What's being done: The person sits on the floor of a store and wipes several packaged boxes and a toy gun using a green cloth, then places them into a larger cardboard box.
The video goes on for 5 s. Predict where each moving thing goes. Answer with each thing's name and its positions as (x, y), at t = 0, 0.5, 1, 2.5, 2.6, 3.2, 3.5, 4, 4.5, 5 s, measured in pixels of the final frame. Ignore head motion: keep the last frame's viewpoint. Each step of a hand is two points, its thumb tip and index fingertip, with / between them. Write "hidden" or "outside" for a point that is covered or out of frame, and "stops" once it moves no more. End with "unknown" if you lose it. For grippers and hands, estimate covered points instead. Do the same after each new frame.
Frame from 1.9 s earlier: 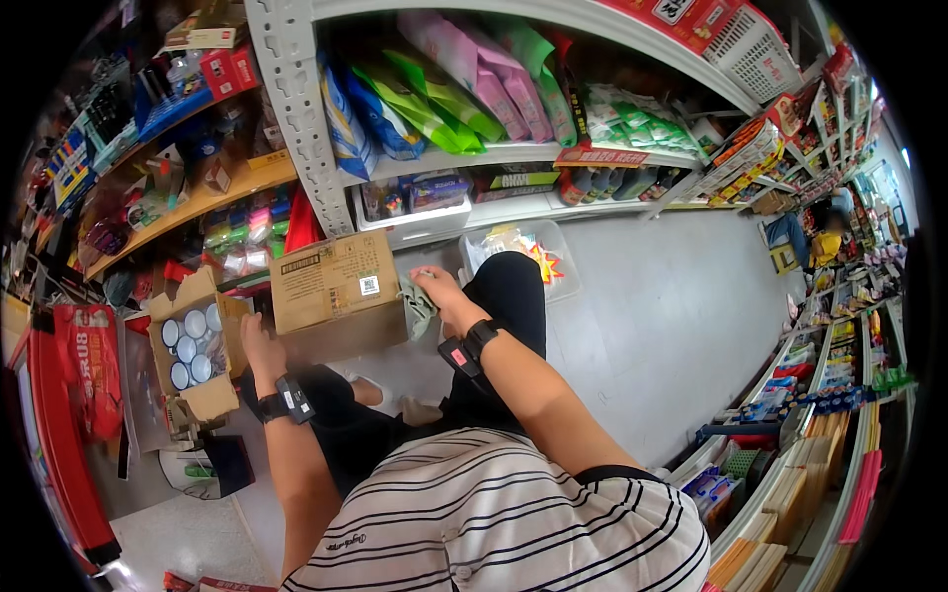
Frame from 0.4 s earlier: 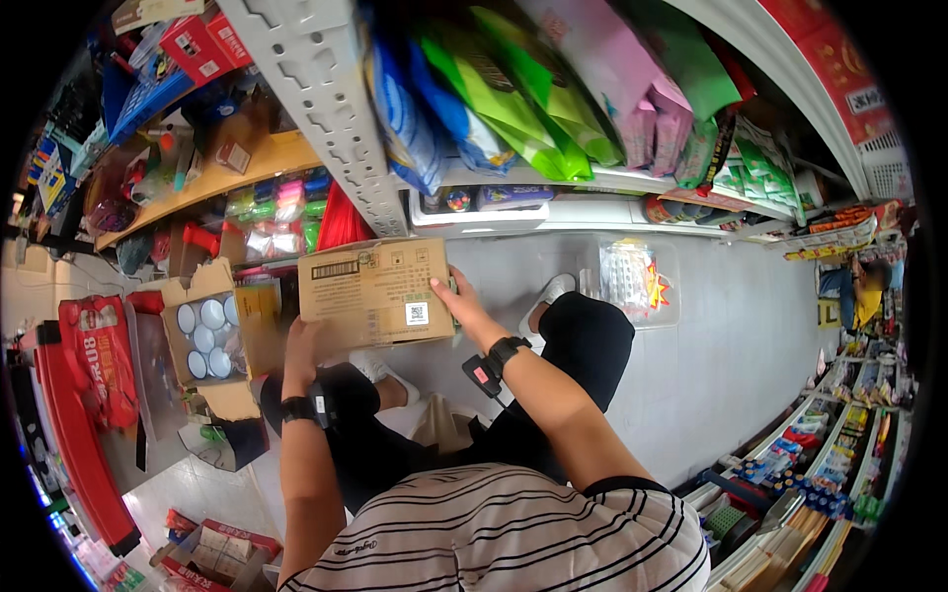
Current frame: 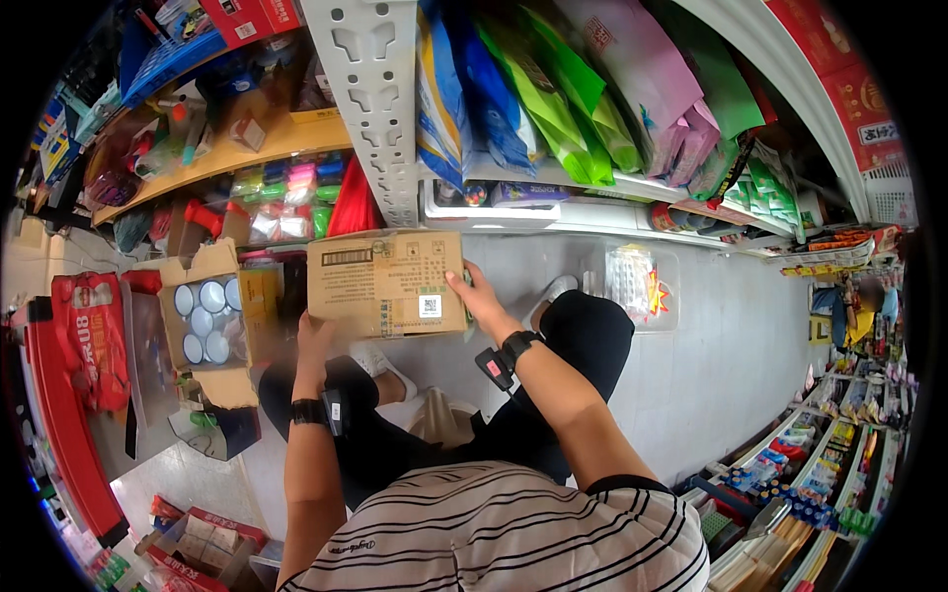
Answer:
closed brown cardboard box: (385, 286) (383, 287) (376, 294) (378, 286) (378, 286) (375, 292) (381, 285) (390, 283) (345, 294) (345, 294)
green cloth: (464, 299) (470, 296) (472, 243) (504, 296) (502, 297) (494, 298) (495, 299) (522, 305) (586, 294) (539, 318)
white plastic bin: (493, 206) (493, 206) (490, 209) (527, 243) (527, 243) (516, 248) (518, 246) (531, 241) stops
purple toy box: (527, 192) (527, 192) (527, 192) (527, 192) (527, 192) (527, 192) (527, 192) (527, 192) (561, 259) (512, 323)
left hand: (332, 322)/(319, 307) (333, 324)/(313, 310) (323, 328)/(291, 318) (323, 319)/(293, 312) (323, 319)/(294, 312) (319, 323)/(292, 316) (323, 317)/(294, 309) (308, 305)/(283, 296) (335, 307)/(313, 288) (469, 337)/(471, 292)
right hand: (449, 274)/(457, 263) (467, 253)/(463, 257) (485, 209)/(472, 215) (519, 265)/(506, 269) (518, 264)/(505, 268) (506, 267)/(500, 282) (505, 275)/(498, 288) (541, 284)/(560, 287) (561, 260)/(559, 247) (542, 326)/(545, 296)

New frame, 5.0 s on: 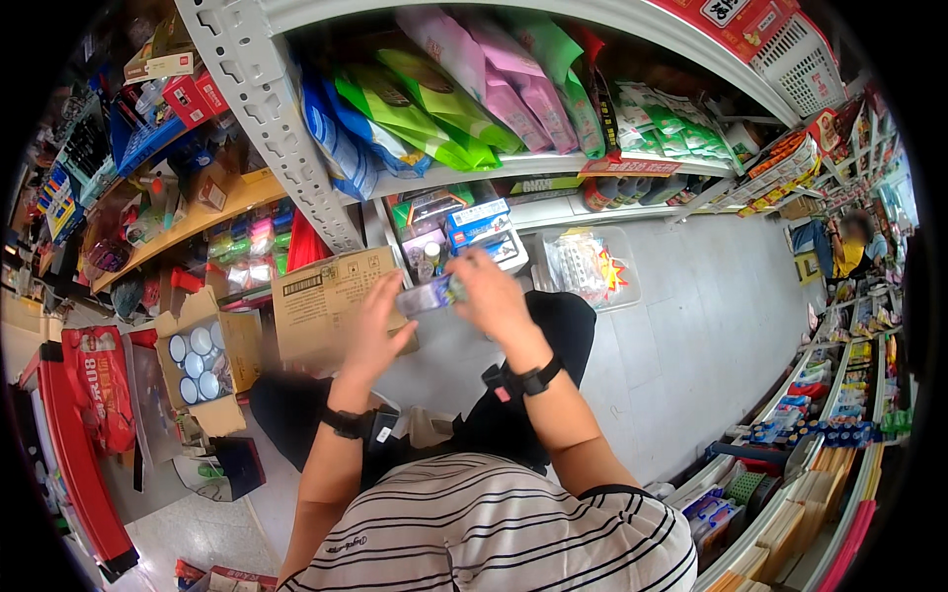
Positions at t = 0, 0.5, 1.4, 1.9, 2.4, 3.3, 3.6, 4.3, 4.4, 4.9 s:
green cloth: (459, 292) (374, 314) (461, 292) (358, 316) (443, 335) (425, 287) (414, 295) (466, 318) (466, 317) (439, 310)
purple toy box: (428, 296) (409, 290) (375, 308) (370, 263) (381, 307) (390, 300) (388, 300) (401, 337) (401, 336) (401, 351)
left hand: (402, 322)/(392, 280) (381, 343)/(366, 311) (347, 334)/(343, 306) (329, 300)/(349, 289) (341, 325)/(341, 297) (366, 327)/(373, 299) (364, 338)/(365, 310) (361, 366)/(376, 321) (358, 360)/(375, 317) (389, 339)/(389, 314)
right hand: (465, 299)/(457, 270) (403, 344)/(374, 320) (471, 284)/(465, 254) (379, 358)/(344, 337) (440, 283)/(425, 258) (428, 330)/(414, 288) (411, 349)/(392, 310) (443, 302)/(429, 285) (442, 302)/(431, 284) (424, 314)/(420, 290)

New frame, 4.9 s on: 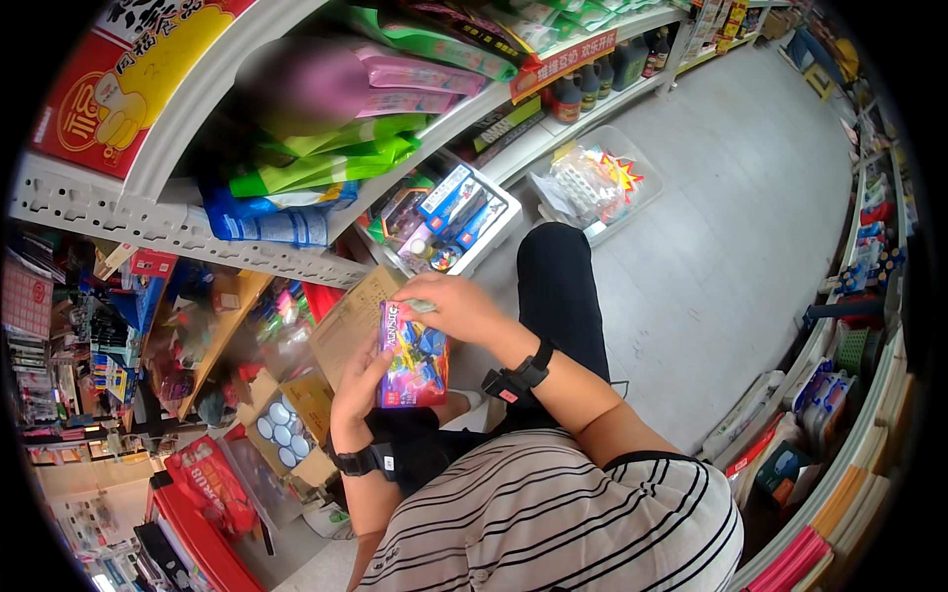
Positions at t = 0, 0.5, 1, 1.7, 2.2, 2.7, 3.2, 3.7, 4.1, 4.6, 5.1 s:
green cloth: (421, 306) (421, 303) (362, 327) (395, 279) (468, 304) (483, 307) (497, 263) (483, 271) (468, 279) (441, 293) (405, 269)
purple toy box: (413, 355) (356, 317) (345, 304) (339, 331) (320, 364) (286, 412) (303, 423) (289, 426) (286, 437) stops
blue building-block box: (452, 204) (452, 204) (452, 204) (452, 204) (452, 204) (452, 204) (452, 204) (452, 204) (444, 212) (411, 276) (395, 291)
left hand: (389, 352)/(390, 327) (328, 330)/(333, 309) (330, 334)/(342, 322) (332, 338)/(339, 316) (321, 373)/(318, 365) (305, 420)/(303, 421) (321, 438)/(301, 437) (278, 434)/(281, 432) (327, 341)/(310, 330) (415, 314)/(389, 289) (395, 327)/(371, 303)
right hand: (407, 318)/(396, 298) (408, 299)/(399, 271) (376, 377)/(341, 357) (429, 291)/(395, 277) (448, 281)/(456, 273) (461, 295)/(474, 286) (481, 245)/(478, 230) (451, 226)/(435, 222) (461, 218)/(442, 205) (432, 257)/(429, 227) (429, 272)/(408, 255)

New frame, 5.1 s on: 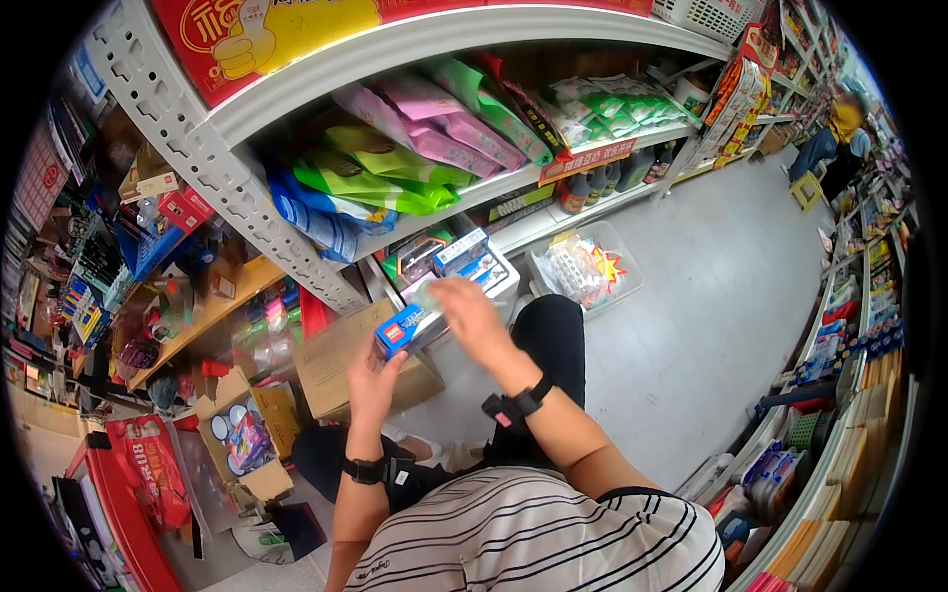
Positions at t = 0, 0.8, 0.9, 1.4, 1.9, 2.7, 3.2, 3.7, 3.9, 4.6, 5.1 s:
green cloth: (428, 303) (457, 289) (429, 278) (406, 280) (415, 291) (476, 313) (396, 342) (387, 355) (421, 316) (439, 369) (443, 372)
blue building-block box: (407, 323) (406, 312) (398, 304) (389, 316) (398, 332) (416, 332) (402, 319) (411, 356) (405, 363) (311, 356) (239, 441)
left hand: (402, 355)/(383, 328) (375, 340)/(384, 324) (372, 335)/(387, 322) (365, 340)/(378, 329) (379, 348)/(368, 336) (380, 352)/(360, 330) (383, 344)/(380, 322) (394, 371)/(386, 342) (388, 375)/(385, 342) (290, 383)/(296, 360) (240, 443)/(246, 453)
right hand: (448, 311)/(435, 291) (445, 292)/(453, 267) (420, 319)/(428, 275) (430, 322)/(409, 289) (434, 327)/(414, 304) (450, 314)/(447, 285) (415, 369)/(391, 339) (419, 359)/(388, 339) (437, 327)/(414, 303) (421, 353)/(426, 347) (424, 360)/(425, 351)

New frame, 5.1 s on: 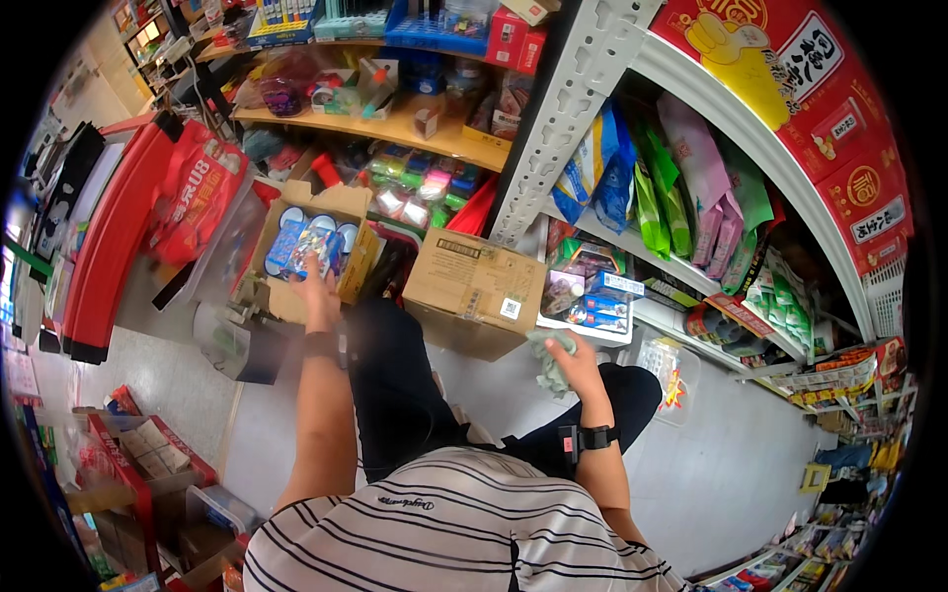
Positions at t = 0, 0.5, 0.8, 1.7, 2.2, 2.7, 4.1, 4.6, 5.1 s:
green cloth: (550, 363) (552, 368) (579, 362) (628, 279) (581, 341) (558, 295) (599, 326) (549, 308) (597, 325)
blue building-block box: (619, 286) (619, 286) (619, 286) (625, 295) (588, 296) (592, 301) (569, 333) (567, 283) (567, 301)
left hand: (308, 253)/(297, 263) (320, 252)/(318, 251) (308, 279)/(299, 254) (368, 234)/(368, 223) (552, 282)/(559, 282) (539, 314)/(540, 287) (536, 334)/(539, 301) (518, 281)/(534, 284) (528, 286)/(538, 285)
right hand: (548, 342)/(549, 335) (550, 345)/(553, 345) (588, 325)/(589, 328) (608, 302)/(615, 290) (571, 343)/(591, 317) (557, 334)/(566, 298) (611, 317)/(610, 304) (543, 339)/(548, 315) (615, 312)/(615, 299)

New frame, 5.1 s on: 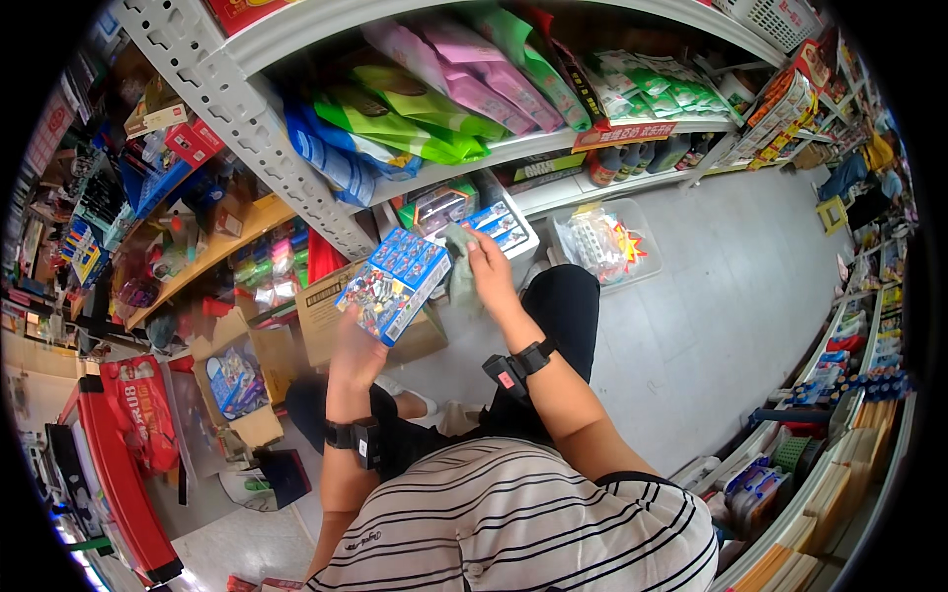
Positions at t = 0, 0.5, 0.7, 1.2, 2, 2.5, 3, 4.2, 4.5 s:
green cloth: (459, 269) (467, 293) (428, 291) (398, 285) (464, 321) (453, 327) (458, 330) (499, 291) (492, 287)
blue building-block box: (394, 284) (401, 270) (388, 283) (406, 320) (276, 313) (249, 417) (243, 410) (232, 405) (232, 405)
left hand: (354, 300)/(374, 285) (332, 300)/(362, 289) (341, 297)/(376, 283) (398, 337)/(386, 293) (268, 331)/(273, 319) (247, 413)/(242, 422) (243, 407)/(242, 430) (234, 375)/(233, 372) (255, 345)/(256, 340)
right hand: (464, 246)/(459, 233) (455, 293)/(455, 255) (446, 317)/(432, 282) (433, 314)/(407, 278) (445, 303)/(438, 296) (435, 315)/(433, 307) (439, 317)/(437, 307) (493, 259)/(489, 258) (482, 255)/(486, 252)

